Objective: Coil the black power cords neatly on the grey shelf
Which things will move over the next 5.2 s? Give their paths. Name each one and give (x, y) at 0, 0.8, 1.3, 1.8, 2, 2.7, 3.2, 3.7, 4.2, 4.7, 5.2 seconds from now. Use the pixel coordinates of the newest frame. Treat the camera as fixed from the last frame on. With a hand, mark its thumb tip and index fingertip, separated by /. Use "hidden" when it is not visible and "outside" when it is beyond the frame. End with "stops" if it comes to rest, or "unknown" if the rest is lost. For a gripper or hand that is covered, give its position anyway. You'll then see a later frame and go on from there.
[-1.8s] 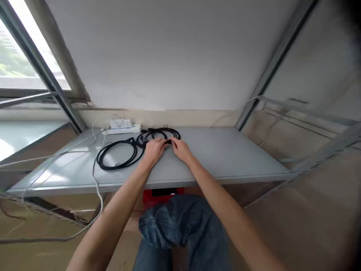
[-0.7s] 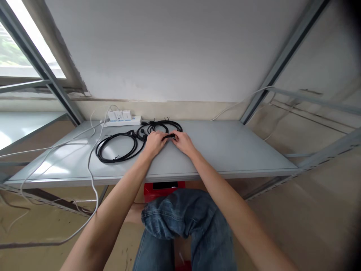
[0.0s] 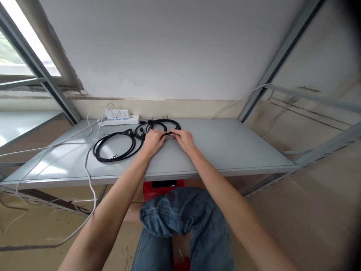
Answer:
right hand: (173, 133)/(167, 130) (171, 134)/(165, 133) (171, 133)/(166, 132) (172, 131)/(168, 132) (171, 132)/(167, 133) (168, 133)/(168, 136) (169, 132)/(168, 135) (169, 135)/(167, 138) (170, 136)/(167, 138) (170, 137)/(169, 139) (173, 139)/(170, 139)

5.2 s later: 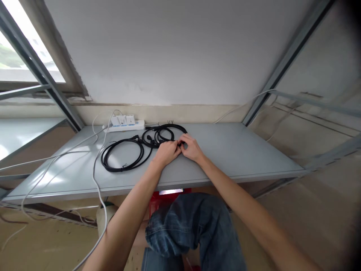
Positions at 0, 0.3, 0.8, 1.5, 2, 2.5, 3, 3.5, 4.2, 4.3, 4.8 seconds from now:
left hand: (178, 147)/(177, 147) (178, 146)/(177, 147) (174, 143)/(174, 146) (173, 141)/(175, 143) (172, 144)/(178, 137) (177, 147)/(179, 147) (175, 144)/(180, 144) (178, 145)/(179, 148) stops
right hand: (182, 146)/(180, 146) (181, 145)/(179, 146) (177, 143)/(176, 145) (175, 147)/(174, 146) (177, 145)/(177, 148) (180, 142)/(179, 145) (177, 142)/(177, 143) (183, 145)/(180, 148) (182, 144)/(181, 149) (182, 145)/(180, 148) (180, 142)/(180, 145)

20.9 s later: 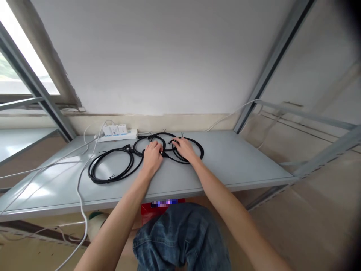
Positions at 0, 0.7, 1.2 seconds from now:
coiled black power cord: (187, 150) (203, 149) (203, 150)
left hand: (157, 152)/(163, 153) (157, 154)/(166, 149) (165, 153)/(167, 149)
right hand: (174, 142)/(173, 139) (187, 141)/(190, 144) (177, 144)/(172, 138)

